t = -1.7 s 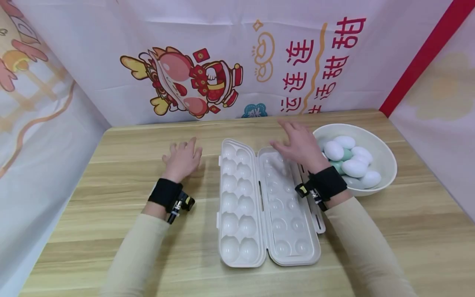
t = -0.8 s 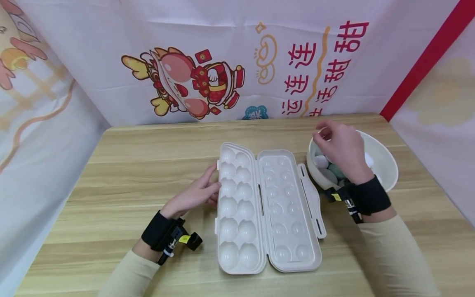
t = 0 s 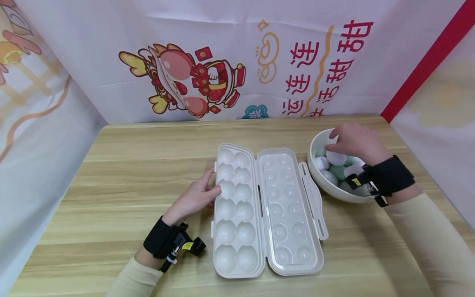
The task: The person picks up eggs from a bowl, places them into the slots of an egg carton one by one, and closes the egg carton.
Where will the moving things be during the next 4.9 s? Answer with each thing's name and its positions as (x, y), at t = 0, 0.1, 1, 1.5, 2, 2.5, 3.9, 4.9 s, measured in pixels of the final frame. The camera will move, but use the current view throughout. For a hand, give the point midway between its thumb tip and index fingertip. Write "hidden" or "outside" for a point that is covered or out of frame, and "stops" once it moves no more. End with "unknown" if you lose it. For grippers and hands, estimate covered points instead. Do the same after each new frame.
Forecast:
white egg: (336, 157) (336, 157) (335, 157) (333, 151) (315, 118) (273, 108) (225, 160) (225, 161)
left hand: (218, 176) (218, 176) (217, 182) (214, 187) stops
right hand: (324, 146) (325, 147) (325, 155) (323, 148) (308, 119) (268, 109) (220, 159) (220, 159)

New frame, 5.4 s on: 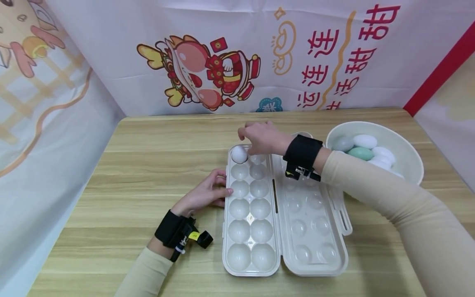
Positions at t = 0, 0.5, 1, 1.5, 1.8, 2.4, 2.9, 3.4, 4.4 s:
white egg: (379, 164) (379, 164) (379, 164) (379, 164) (379, 164) (379, 164) (379, 164) (379, 164) (369, 167)
right hand: (241, 148) (249, 145) (257, 138) (264, 123) (272, 115) (295, 112) (313, 121) (338, 136) (358, 169)

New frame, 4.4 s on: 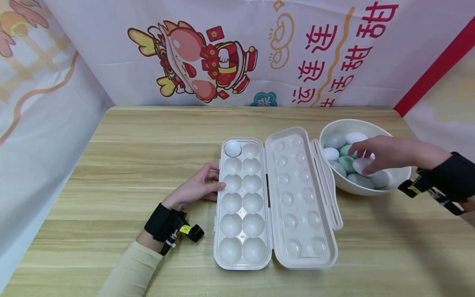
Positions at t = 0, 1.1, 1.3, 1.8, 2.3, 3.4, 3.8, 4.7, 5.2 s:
white egg: (363, 165) (362, 165) (362, 165) (359, 158) (352, 150) (323, 132) (314, 129) (274, 135) (260, 139)
right hand: (350, 167) (353, 172) (353, 171) (348, 165) (340, 158) (313, 142) (304, 137) (268, 141) (254, 145)

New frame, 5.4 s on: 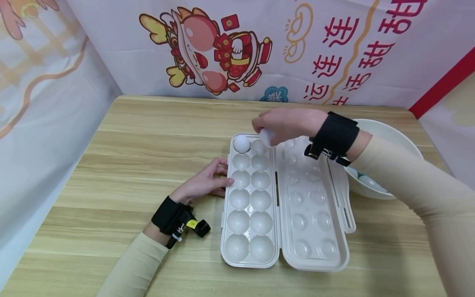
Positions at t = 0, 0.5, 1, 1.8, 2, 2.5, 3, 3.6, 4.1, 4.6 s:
white egg: (268, 136) (260, 138) (259, 143) stops
right hand: (259, 142) (251, 142) (250, 144) (251, 147) (252, 147) (256, 144) (258, 143) (267, 138) (279, 133) (294, 128)

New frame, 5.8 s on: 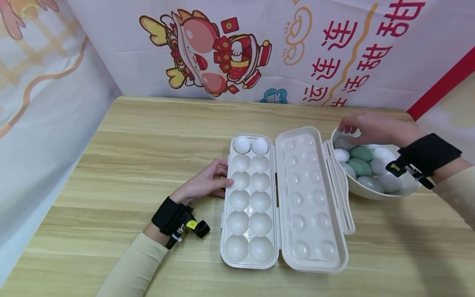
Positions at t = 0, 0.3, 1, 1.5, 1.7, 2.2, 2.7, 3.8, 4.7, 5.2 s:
grey egg: (344, 143) (344, 143) (343, 144) (342, 145) (342, 145) (343, 142) (353, 139) (341, 114) (306, 109) (291, 112)
right hand: (336, 140) (334, 144) (335, 148) (335, 147) (335, 148) (337, 148) (346, 145) (334, 118) (298, 112) (284, 116)

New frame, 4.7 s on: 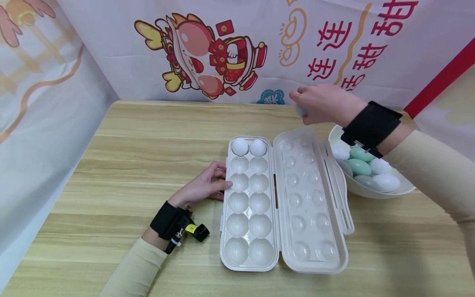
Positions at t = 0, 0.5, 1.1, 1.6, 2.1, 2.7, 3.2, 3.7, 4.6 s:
grey egg: (302, 110) (288, 113) (270, 123) (262, 131) (254, 142) (245, 152) (238, 162) stops
right hand: (294, 113) (281, 117) (264, 127) (256, 135) (249, 145) (241, 153) (236, 165) stops

